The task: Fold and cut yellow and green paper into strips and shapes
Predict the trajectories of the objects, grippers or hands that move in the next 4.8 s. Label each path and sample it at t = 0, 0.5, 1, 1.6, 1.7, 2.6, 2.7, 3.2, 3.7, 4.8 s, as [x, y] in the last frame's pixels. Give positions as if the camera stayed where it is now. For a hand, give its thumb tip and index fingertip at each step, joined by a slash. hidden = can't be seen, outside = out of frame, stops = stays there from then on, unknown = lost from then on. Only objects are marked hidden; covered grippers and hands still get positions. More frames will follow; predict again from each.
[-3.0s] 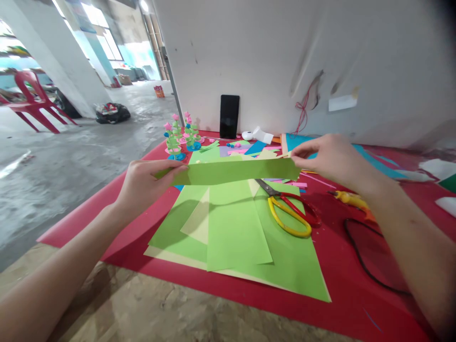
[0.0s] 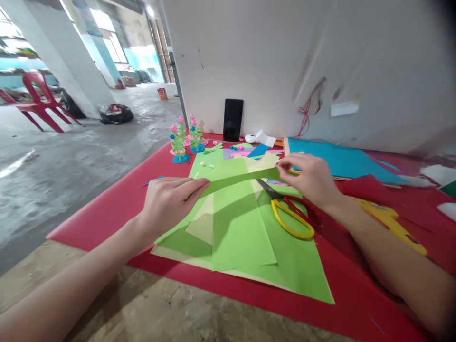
long creased green paper sheet: [217, 182] [235, 186] [229, 200] [235, 206] [232, 205] [249, 182] [253, 186] [245, 202] [240, 208] [239, 211]
left hand: [205, 187]/[206, 186] [209, 191]/[209, 190] [215, 200]/[215, 199] [220, 209]/[223, 206] [218, 206]/[221, 203] [214, 188]/[217, 188] [219, 195]/[223, 192] [235, 225]/[238, 197] [239, 228]/[240, 204] [236, 221]/[241, 206]
right hand: [282, 169]/[278, 172] [294, 162]/[289, 161] [225, 196]/[224, 197] [230, 203]/[229, 206] [239, 199]/[236, 203] [274, 183]/[271, 189] [264, 185]/[266, 199] [243, 208]/[237, 212] [244, 215]/[245, 221] [244, 214]/[242, 221]

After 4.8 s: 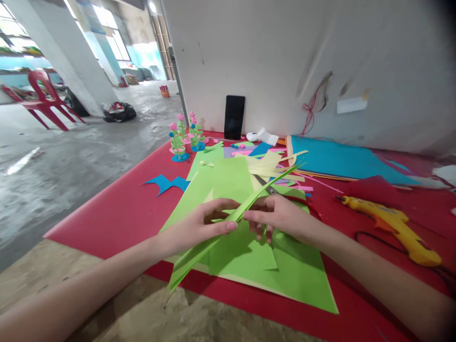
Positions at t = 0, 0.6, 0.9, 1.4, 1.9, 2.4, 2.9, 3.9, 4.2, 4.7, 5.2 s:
long creased green paper sheet: [239, 213] [238, 211] [234, 206] [232, 213] [233, 213] [236, 215] [240, 217] [259, 198] [264, 180] [250, 156] [220, 192]
left hand: [235, 224]/[241, 207] [229, 204]/[234, 198] [213, 194]/[226, 189] [228, 212]/[229, 196] [231, 209]/[232, 210] [232, 217]/[233, 219] [234, 226]/[236, 226] [220, 223]/[229, 197] [209, 203]/[216, 180] [168, 151]/[169, 135] [207, 160]/[228, 169]
right hand: [243, 216]/[241, 223] [246, 216]/[247, 220] [251, 206]/[259, 206] [247, 208]/[253, 206] [253, 196]/[248, 190] [261, 187]/[255, 183] [296, 157]/[292, 157] [318, 156]/[317, 152] [333, 146]/[333, 144] [327, 146]/[323, 141] [276, 174]/[274, 167]

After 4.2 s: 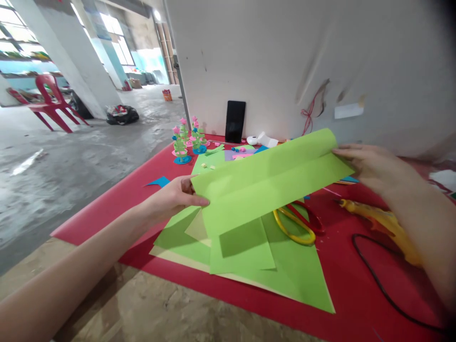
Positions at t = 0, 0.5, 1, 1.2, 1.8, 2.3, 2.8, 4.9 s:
long creased green paper sheet: [264, 182] [250, 159] [220, 194] [226, 200] [222, 211] [224, 228] [235, 198] [311, 195]
left hand: [210, 204]/[217, 182] [172, 154]/[173, 139] [209, 163]/[229, 172] [269, 191]/[271, 163] [270, 183]/[262, 181] [280, 187]/[274, 195] [262, 174]/[253, 187] [243, 176]/[244, 180]
right hand: [329, 150]/[330, 149] [324, 150]/[319, 146] [275, 177]/[273, 171] [274, 175]/[273, 169] [284, 175]/[288, 161] [285, 182]/[282, 179] [327, 147]/[324, 147] [313, 178]/[312, 182]

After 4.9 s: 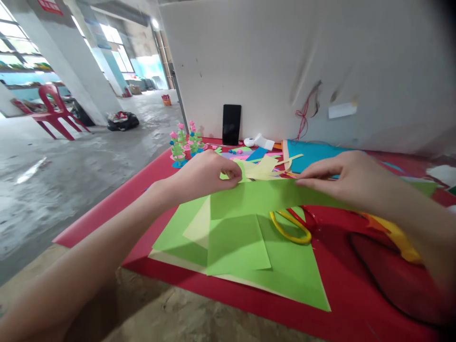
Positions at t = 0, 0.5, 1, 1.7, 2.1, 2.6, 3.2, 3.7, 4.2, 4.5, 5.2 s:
long creased green paper sheet: [303, 195] [285, 205] [309, 181] [279, 207] [301, 197] [297, 197] [297, 204] [277, 178] [244, 197] [228, 189] [230, 207]
left hand: [237, 178]/[238, 182] [262, 198]/[262, 199] [232, 151]/[235, 151] [264, 195]/[265, 199] [239, 174]/[241, 177] [240, 167]/[242, 166] [257, 194]/[259, 199] [239, 169]/[238, 174] [261, 190]/[258, 186] [241, 174]/[245, 179] [254, 191]/[257, 194]
right hand: [304, 178]/[304, 182] [278, 193]/[270, 198] [305, 171]/[302, 174] [273, 197]/[271, 208] unknown

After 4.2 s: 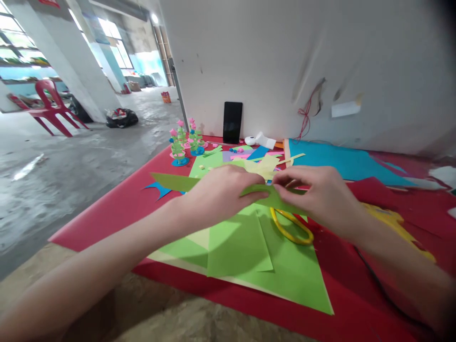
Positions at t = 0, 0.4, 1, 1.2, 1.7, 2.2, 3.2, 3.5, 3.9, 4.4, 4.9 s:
long creased green paper sheet: [246, 198] [230, 188] [231, 208] [234, 208] [245, 197] [273, 202] [242, 179] [243, 173] [262, 195] [274, 202] [249, 179]
left hand: [264, 191]/[260, 186] [244, 173]/[247, 179] [257, 191]/[260, 194] [260, 193]/[261, 195] [244, 184]/[242, 191] [252, 196]/[244, 204] [234, 170]/[236, 179] [234, 167]/[234, 174] [248, 189]/[246, 195] [255, 194]/[246, 203] [249, 174]/[238, 181]
right hand: [279, 185]/[275, 189] [299, 171]/[299, 175] [275, 188]/[268, 192] [274, 191]/[268, 193] [292, 174]/[290, 176] [264, 196]/[257, 197] [312, 158]/[309, 159] [333, 151]/[333, 156] [290, 177]/[284, 171] [278, 195]/[271, 196] [324, 155]/[321, 159]

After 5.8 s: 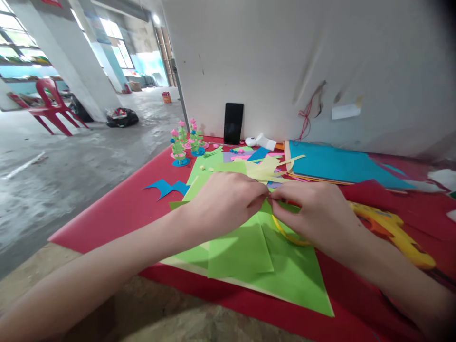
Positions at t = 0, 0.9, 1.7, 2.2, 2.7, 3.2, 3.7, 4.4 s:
long creased green paper sheet: [268, 204] [301, 193] [293, 204] [298, 199] [274, 237] [275, 203] [247, 231] [246, 230]
left hand: [258, 197]/[260, 200] [214, 151]/[216, 153] [251, 182]/[252, 185] [214, 150]/[216, 153] [283, 200]/[285, 183] [216, 171]/[227, 196] [229, 201]/[219, 207] [218, 194]/[220, 191]
right hand: [275, 200]/[274, 208] [301, 186]/[300, 191] [288, 193]/[285, 200] [293, 188]/[293, 196] [275, 209]/[274, 226] [280, 182]/[267, 183] [249, 212]/[245, 189] unknown

